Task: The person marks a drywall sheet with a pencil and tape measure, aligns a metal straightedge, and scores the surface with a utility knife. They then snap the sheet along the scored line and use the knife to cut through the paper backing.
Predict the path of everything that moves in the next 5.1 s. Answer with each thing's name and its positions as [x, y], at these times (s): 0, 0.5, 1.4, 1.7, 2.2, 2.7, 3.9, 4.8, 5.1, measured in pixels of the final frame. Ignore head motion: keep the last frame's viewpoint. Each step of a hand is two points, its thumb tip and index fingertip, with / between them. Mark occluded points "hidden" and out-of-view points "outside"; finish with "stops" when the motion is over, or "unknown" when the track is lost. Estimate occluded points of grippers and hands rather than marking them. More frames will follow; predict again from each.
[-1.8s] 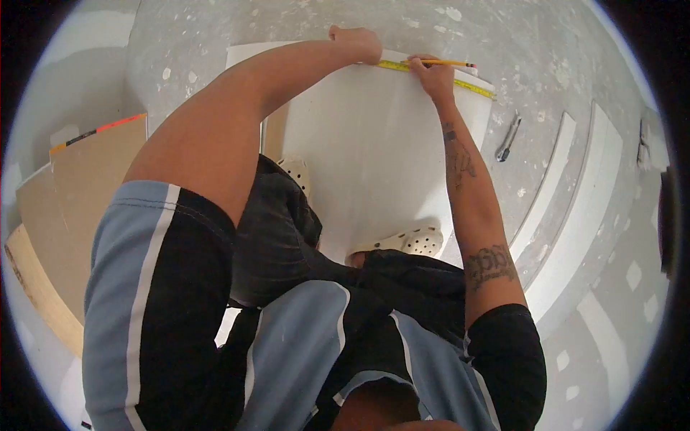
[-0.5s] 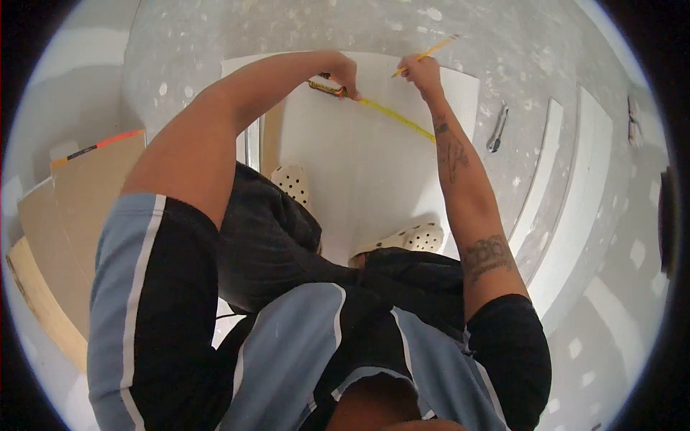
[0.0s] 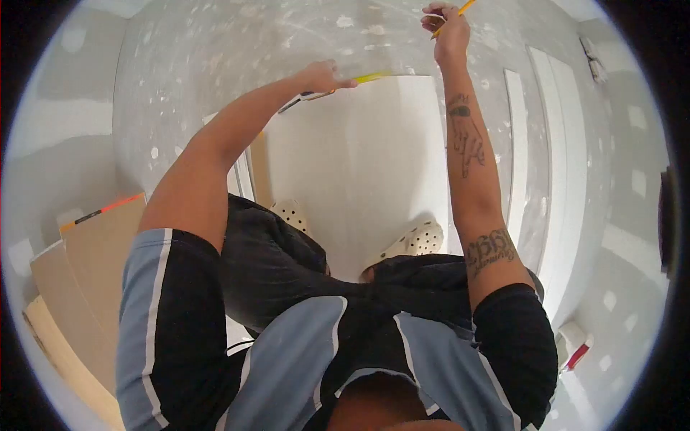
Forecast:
tape measure: [316, 92] [336, 96] [481, 209] stops
yellow pencil: [453, 17] [472, 99] [495, 220] stops
utility knife: [463, 118] [463, 118] [463, 118] [463, 118] [463, 118] [463, 118] [441, 267] [376, 217] [364, 229]
long metal straightedge: [244, 172] [244, 172] [244, 172] [244, 172] [244, 172] [244, 172] [244, 172] [293, 340] [322, 351]
narrow drywall strip with brown back: [260, 167] [260, 167] [260, 167] [260, 167] [260, 167] [260, 167] [285, 311] [226, 325] [226, 325]
left hand: [356, 83]/[333, 69] [381, 83]/[357, 73] [505, 221]/[513, 212] [521, 111]/[524, 99] [564, 167]/[569, 163] [503, 221]/[502, 225] [440, 258]/[438, 272] [386, 211]/[388, 222] [354, 230]/[365, 228]
right hand: [451, 7]/[434, 8] [478, 113]/[486, 110] [492, 250]/[501, 255] [471, 286]/[477, 289] [528, 290]/[528, 293] [217, 346]/[212, 332] [271, 187]/[251, 192] [247, 183]/[227, 185] [269, 176]/[249, 185]

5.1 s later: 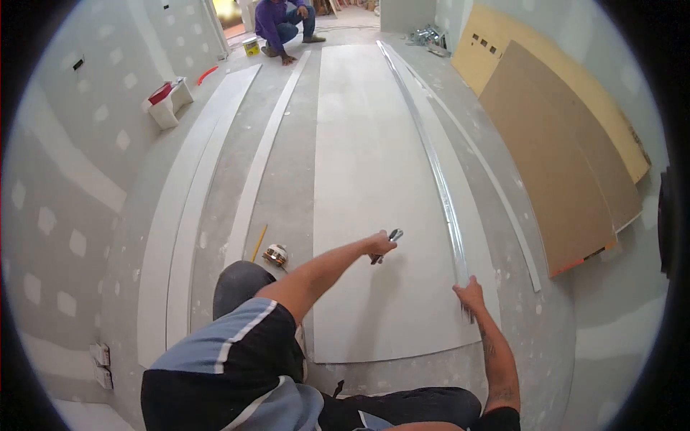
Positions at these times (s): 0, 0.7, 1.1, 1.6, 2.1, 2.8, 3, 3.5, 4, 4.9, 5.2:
utility knife: [388, 242] [378, 208] [354, 218] [360, 215] [425, 244] [421, 364] [409, 359] [403, 356] [402, 356] [468, 255] [465, 182]
long metal straightedge: [431, 157] [385, 161] [356, 171] [363, 166] [370, 222] [360, 240] [366, 250] [365, 257] [364, 256] [370, 166] [370, 166]
left hand: [397, 243]/[385, 243] [390, 212]/[388, 215] [364, 224]/[360, 225] [371, 220]/[367, 223] [423, 248]/[421, 240] [378, 291]/[364, 285] [386, 301]/[378, 302] [385, 303]/[379, 305] [385, 318]/[384, 282] [388, 323]/[387, 282] [383, 318]/[382, 280]
right hand: [454, 286]/[468, 281] [387, 317]/[401, 317] [363, 323]/[379, 324] [366, 318]/[383, 318] [403, 313]/[421, 312] [407, 358]/[409, 362] [395, 354]/[397, 357] [391, 353]/[391, 357] [393, 352]/[391, 356] [466, 259]/[464, 254] [467, 199]/[453, 188]

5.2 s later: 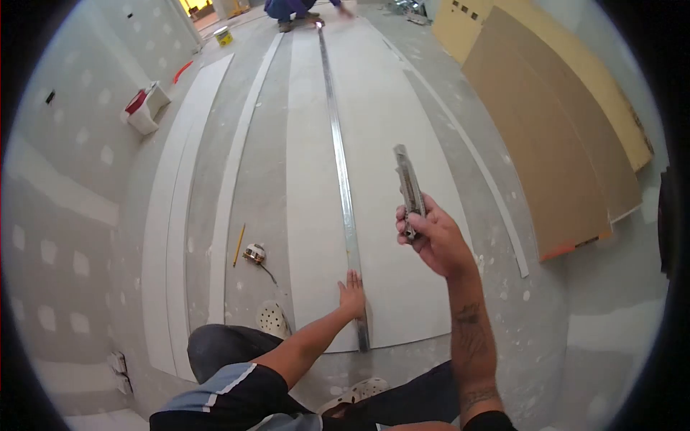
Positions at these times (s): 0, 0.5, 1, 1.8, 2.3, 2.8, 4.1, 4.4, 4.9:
utility knife: [410, 192] [393, 252] [420, 263] [420, 269] [414, 271] [407, 270] [387, 258] [371, 241] [367, 233]
right hand: [411, 212]/[400, 196] [399, 262]/[392, 262] [429, 266]/[418, 268] [424, 266]/[416, 265] [416, 268]/[410, 269] [407, 266]/[404, 270] [379, 257]/[393, 255] [368, 246]/[371, 249] [363, 240]/[367, 241]

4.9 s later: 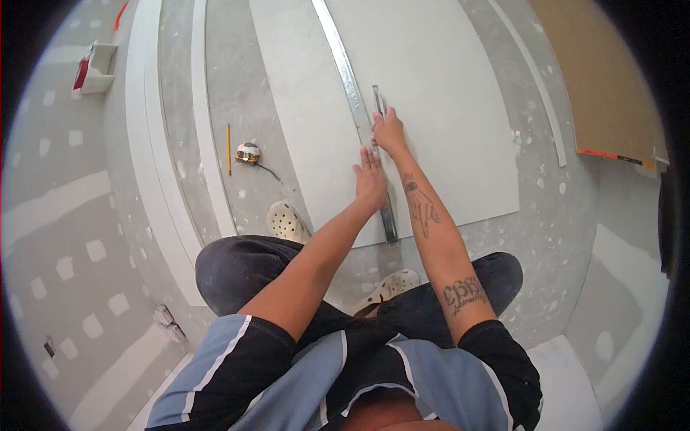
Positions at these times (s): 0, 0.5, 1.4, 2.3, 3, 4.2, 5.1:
utility knife: [379, 103] [365, 99] [379, 149] [411, 248] [357, 77] [394, 211] [379, 101]
right hand: [375, 112]/[381, 113] [368, 108]/[375, 102] [378, 155]/[387, 148] [412, 257]/[419, 250] [358, 85]/[362, 74] [397, 224]/[399, 203] [359, 125]/[386, 116]

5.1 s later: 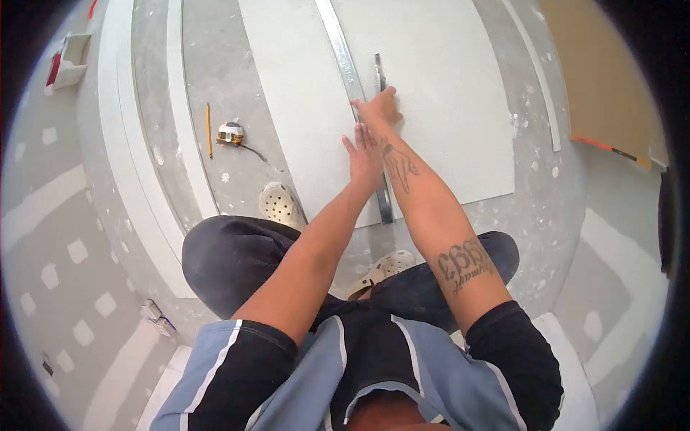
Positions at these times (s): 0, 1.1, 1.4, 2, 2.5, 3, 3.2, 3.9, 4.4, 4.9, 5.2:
utility knife: [379, 74] [382, 74] [398, 65] outside outside outside [327, 3] outside outside outside outside
left hand: [380, 166]/[370, 128] [322, 22]/outside [323, 27]/outside [322, 23]/outside [323, 24]/outside [326, 20]/outside [328, 24]/outside [326, 19]/outside [322, 6]/outside outside [324, 1]/outside
right hand: [357, 99]/[387, 91] [357, 105]/[391, 92] [377, 78]/[398, 79] outside outside outside [330, 7]/[334, 4] outside outside outside outside

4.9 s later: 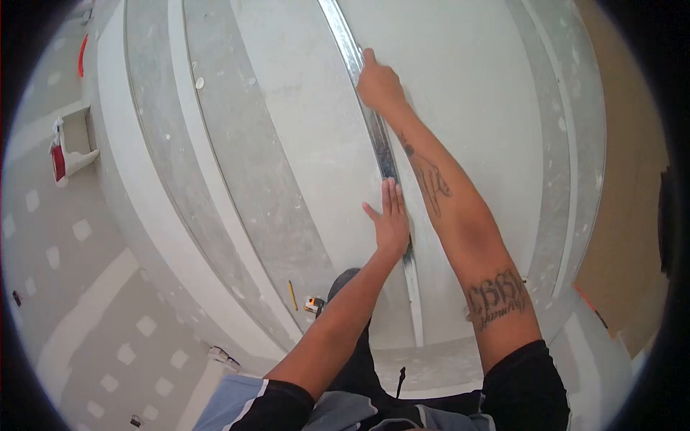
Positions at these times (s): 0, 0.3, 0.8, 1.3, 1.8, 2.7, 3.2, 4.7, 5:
utility knife: [362, 58] [396, 156] [399, 114] [400, 74] [404, 75] [400, 79] [398, 80] [384, 20] outside
left hand: [398, 212]/[396, 186] [406, 217]/[399, 187] [410, 238]/[398, 187] [401, 216]/[396, 184] [399, 213]/[398, 188] [403, 210]/[395, 190] [294, 144]/[289, 134] [336, 39]/outside [336, 37]/outside
right hand: [368, 74]/[369, 56] [398, 168]/[401, 151] [432, 341]/[436, 327] [375, 94]/[409, 90] [370, 106]/[414, 88] [387, 98]/[410, 102] [373, 107]/[400, 101] [370, 19]/[388, 21] outside

